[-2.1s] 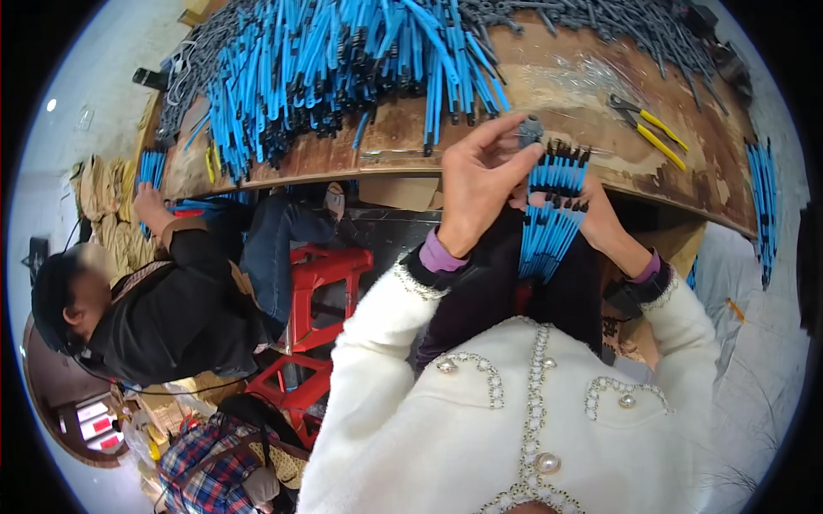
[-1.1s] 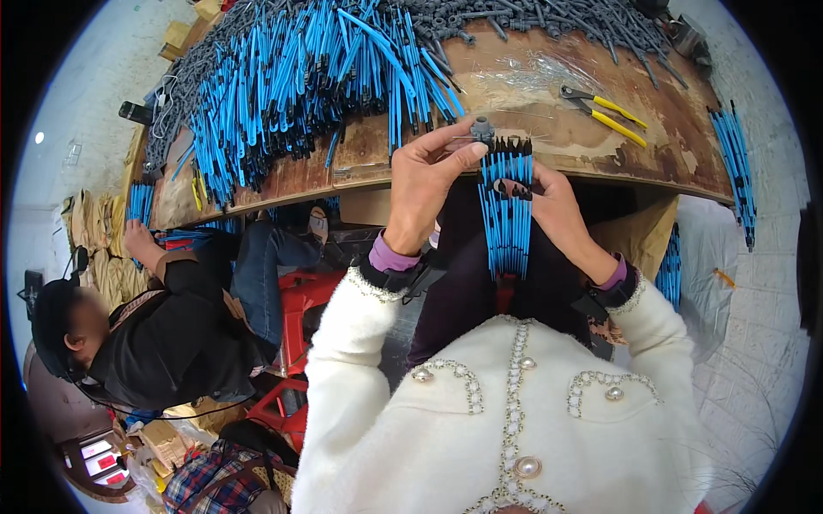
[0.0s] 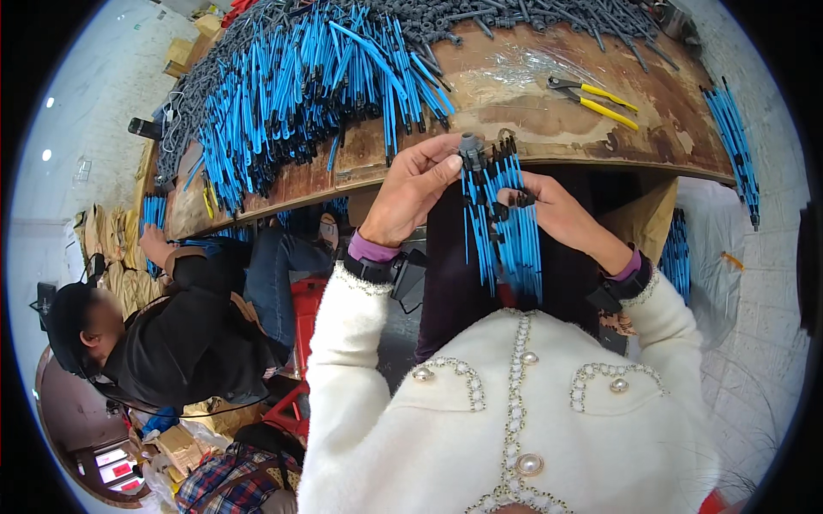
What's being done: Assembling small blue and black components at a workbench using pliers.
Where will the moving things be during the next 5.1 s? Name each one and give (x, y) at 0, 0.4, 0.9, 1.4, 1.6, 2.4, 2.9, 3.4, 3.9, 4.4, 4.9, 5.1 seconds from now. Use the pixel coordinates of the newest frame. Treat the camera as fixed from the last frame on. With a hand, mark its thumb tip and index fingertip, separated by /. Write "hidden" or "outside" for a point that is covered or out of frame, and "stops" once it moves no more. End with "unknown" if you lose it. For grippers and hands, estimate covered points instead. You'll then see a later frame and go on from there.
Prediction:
bundle of blue ribs with black tips: (502, 218) (501, 228) (505, 239) (507, 237) (499, 233) (510, 246) (475, 262) (454, 275) (424, 302) (435, 297) (467, 246) (496, 262)
gray notched plastic hub: (471, 148) (473, 163) (484, 167) (477, 166) (476, 164) (485, 166) (446, 190) (410, 209) (373, 260) (386, 243) (415, 187) (466, 214)
left hand: (456, 159)/(469, 138) (461, 165)/(482, 143) (490, 195)/(482, 165) (492, 179)/(476, 162) (483, 180)/(478, 160) (496, 181)/(491, 164) (455, 206)/(468, 182) (427, 219)/(427, 204) (401, 271)/(393, 247) (426, 249)/(412, 237) (459, 200)/(451, 196) (498, 221)/(489, 216)
right hand: (506, 199)/(498, 203) (503, 208)/(499, 217) (504, 221)/(500, 226) (505, 219)/(503, 216) (507, 223)/(506, 216) (504, 219)/(498, 226) (468, 247)/(471, 256) (445, 260)/(452, 264) (431, 281)/(424, 268) (443, 275)/(435, 262) (610, 128)/(618, 113) (595, 112)/(601, 88)

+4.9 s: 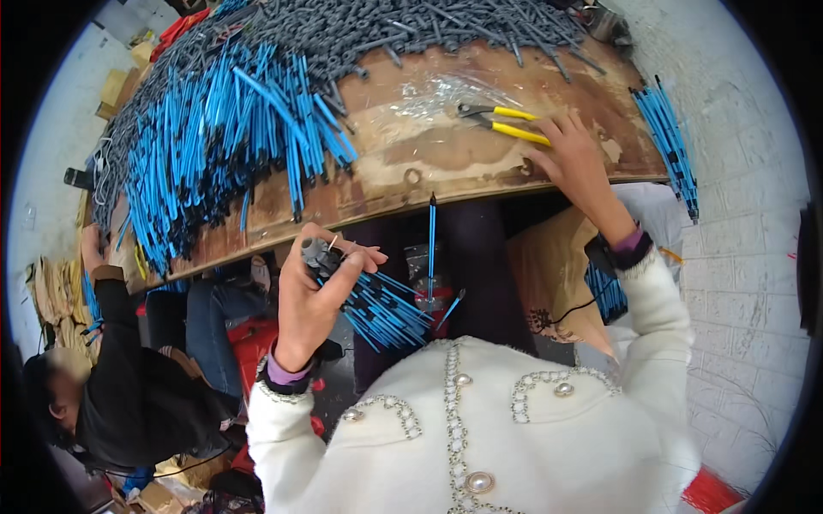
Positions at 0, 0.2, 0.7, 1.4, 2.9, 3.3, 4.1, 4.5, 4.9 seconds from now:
bundle of blue ribs with black tips: (375, 306) (408, 315) (383, 349) (373, 349) (397, 323) (405, 335) (394, 336) (394, 338) (394, 346)
yellow-handled pliers: (504, 121) (500, 117) (513, 131) (404, 264) (444, 264) (465, 293) (453, 276) (440, 304) (452, 311)
gray notched plastic hub: (316, 253) (373, 271) (342, 305) (354, 295) (379, 267) (396, 285) (367, 281) (369, 289) (377, 298)
left hand: (362, 260)/(354, 258) (406, 273)/(396, 269) (378, 303)/(366, 299) (376, 303)/(358, 297) (410, 292)/(402, 257) (421, 304)/(413, 282) (405, 295)/(392, 278) (411, 316)/(397, 287) (420, 328)/(406, 288)
right hand: (526, 151)/(535, 133) (511, 133)/(518, 106) (501, 131)/(490, 144) (434, 252)/(363, 250) (468, 295)/(474, 305) (475, 283)/(495, 317) (466, 297)/(456, 284) (452, 315)/(435, 296) (475, 341)/(449, 313)

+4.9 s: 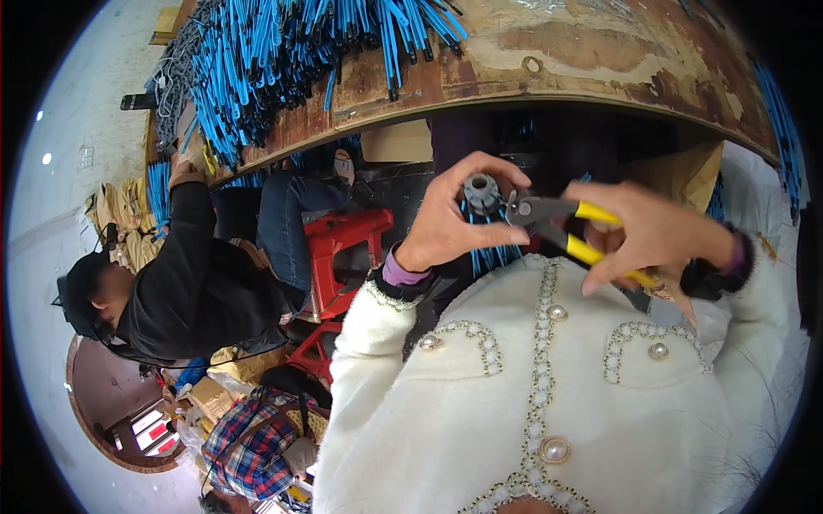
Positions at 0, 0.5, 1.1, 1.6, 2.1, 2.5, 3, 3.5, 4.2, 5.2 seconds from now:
bundle of blue ribs with black tips: (491, 252) (496, 253) (488, 239) (471, 250) (464, 254) (478, 257) (365, 226) (477, 192) (486, 264) (509, 244)
yellow-handled pliers: (568, 224) (574, 240) (549, 178) (531, 211) (514, 227) (530, 230) (648, 59) (663, 70) stops
gray notched plastic hub: (481, 191) (496, 193) (471, 166) (456, 188) (440, 197) (459, 197) hidden hidden hidden hidden
left hand: (526, 236)/(517, 186) (539, 246)/(544, 189) (527, 221)/(516, 164) (505, 233)/(499, 178) (491, 235)/(476, 202) (511, 235)/(495, 203) (263, 199)/(255, 177) (390, 167)/(423, 153) (476, 266)/(471, 228) (481, 230)/(490, 221)
right hand: (585, 266)/(560, 226) (611, 296)/(589, 245) (582, 208)/(579, 159) (545, 222)/(578, 209) (530, 233)/(545, 245) (551, 266)/(583, 234) (619, 113)/(614, 57) (441, 243)/(411, 185) (490, 275)/(486, 232) (522, 244)/(515, 227)

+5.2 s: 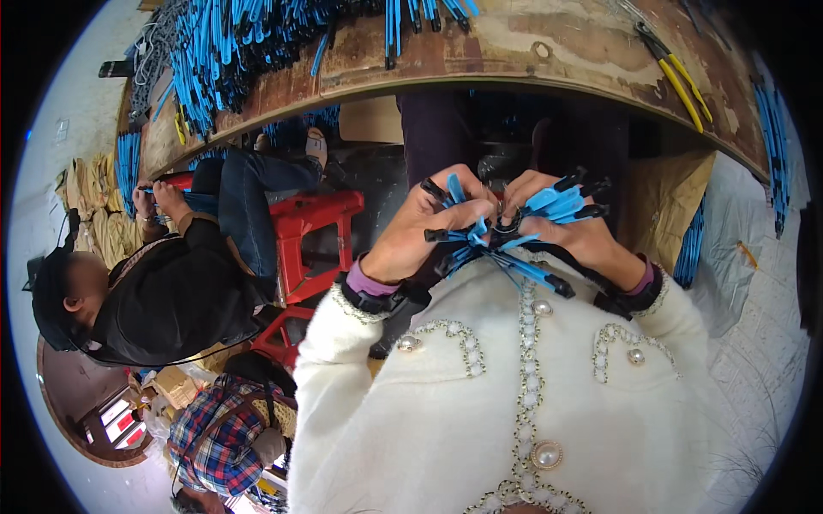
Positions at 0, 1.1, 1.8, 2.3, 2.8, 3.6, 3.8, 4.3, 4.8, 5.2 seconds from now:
bundle of blue ribs with black tips: (508, 229) (474, 163) (468, 172) (490, 215) (515, 245) (516, 256) (504, 233) (473, 221) (508, 250) (509, 267)
gray plastic runner tube: hidden hidden hidden (531, 103) (502, 213) (509, 247) (495, 229) (498, 241) (500, 252) (502, 261)
left hand: (480, 211)/(488, 202) (459, 176)/(471, 154) (475, 181)/(484, 169) (490, 226)/(496, 210) (492, 258)/(490, 237) (497, 267)/(500, 230) (489, 257)/(487, 221) (477, 228)/(480, 197) (456, 246)/(468, 228) (478, 265)/(486, 246)
right hand: (523, 229)/(513, 212) (559, 10)/(555, 9) outside (552, 89)/(549, 82) (508, 197)/(512, 201) (519, 236)/(515, 230) (512, 231)/(512, 222) (503, 227)/(482, 189) (505, 262)/(507, 233) (511, 289)/(504, 243)

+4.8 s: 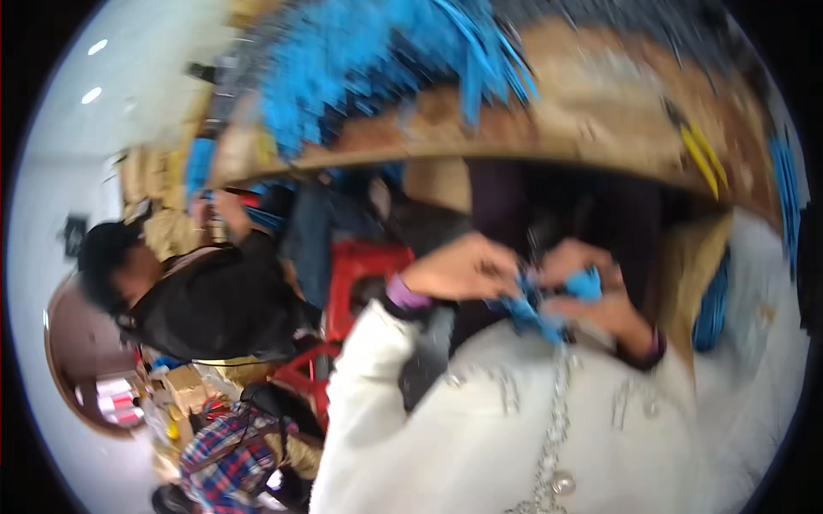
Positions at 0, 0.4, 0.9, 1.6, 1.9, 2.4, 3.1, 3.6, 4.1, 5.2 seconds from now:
bundle of blue ribs with black tips: (550, 298) (550, 309) (548, 323) (524, 249) (530, 247) (544, 248) (540, 256) (518, 265) (460, 303) (486, 302)
gray plastic runner tube: (544, 296) (545, 304) (548, 321) (540, 258) (536, 234) (541, 242) hidden hidden hidden hidden
left hand: (508, 291)/(519, 279) (524, 307)/(533, 292) (527, 320)/(531, 308) (493, 238)/(490, 230) (520, 273)/(509, 250) (539, 263)/(521, 242) (542, 261)/(524, 244) (511, 272)/(496, 263) (436, 324)/(429, 304) (487, 286)/(486, 274)
right hand: (547, 307)/(551, 281) (550, 325)/(549, 287) (552, 348)/(548, 311) (539, 243)/(538, 211) (532, 245)/(539, 212) (542, 270)/(555, 212) (572, 240)/(554, 234) (526, 260)/(516, 255) (480, 282)/(473, 277) (609, 177)/(606, 177)

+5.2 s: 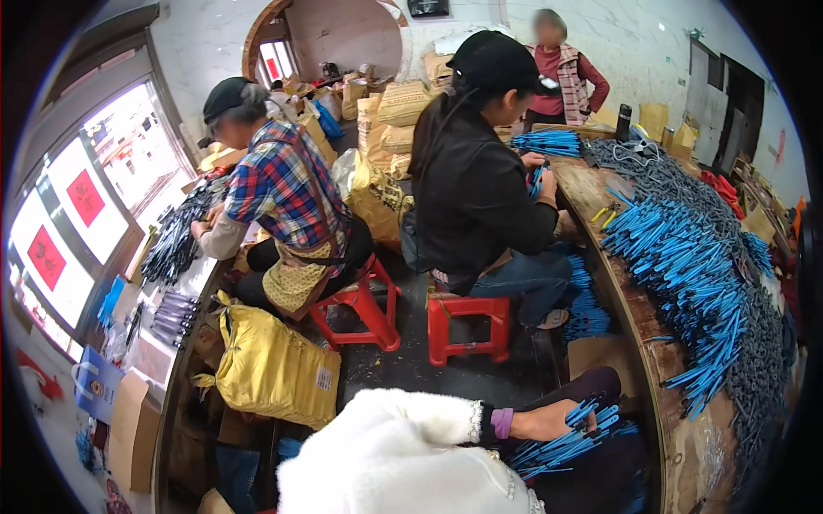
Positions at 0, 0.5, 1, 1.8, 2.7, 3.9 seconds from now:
bundle of blue ribs with black tips: (566, 439) (564, 449) (575, 459) (594, 465) (591, 443) (594, 444)
left hand: (582, 436)/(587, 431) (581, 449)/(586, 443) (589, 463)/(592, 454) (608, 468)/(613, 463) (605, 445)/(606, 442) (608, 443)/(611, 441)
right hand: (638, 489)/(635, 489) (610, 507)/(608, 505) (612, 502)/(609, 501) (604, 511)/(602, 511) (634, 504)/(643, 499) (612, 500)/(622, 496)

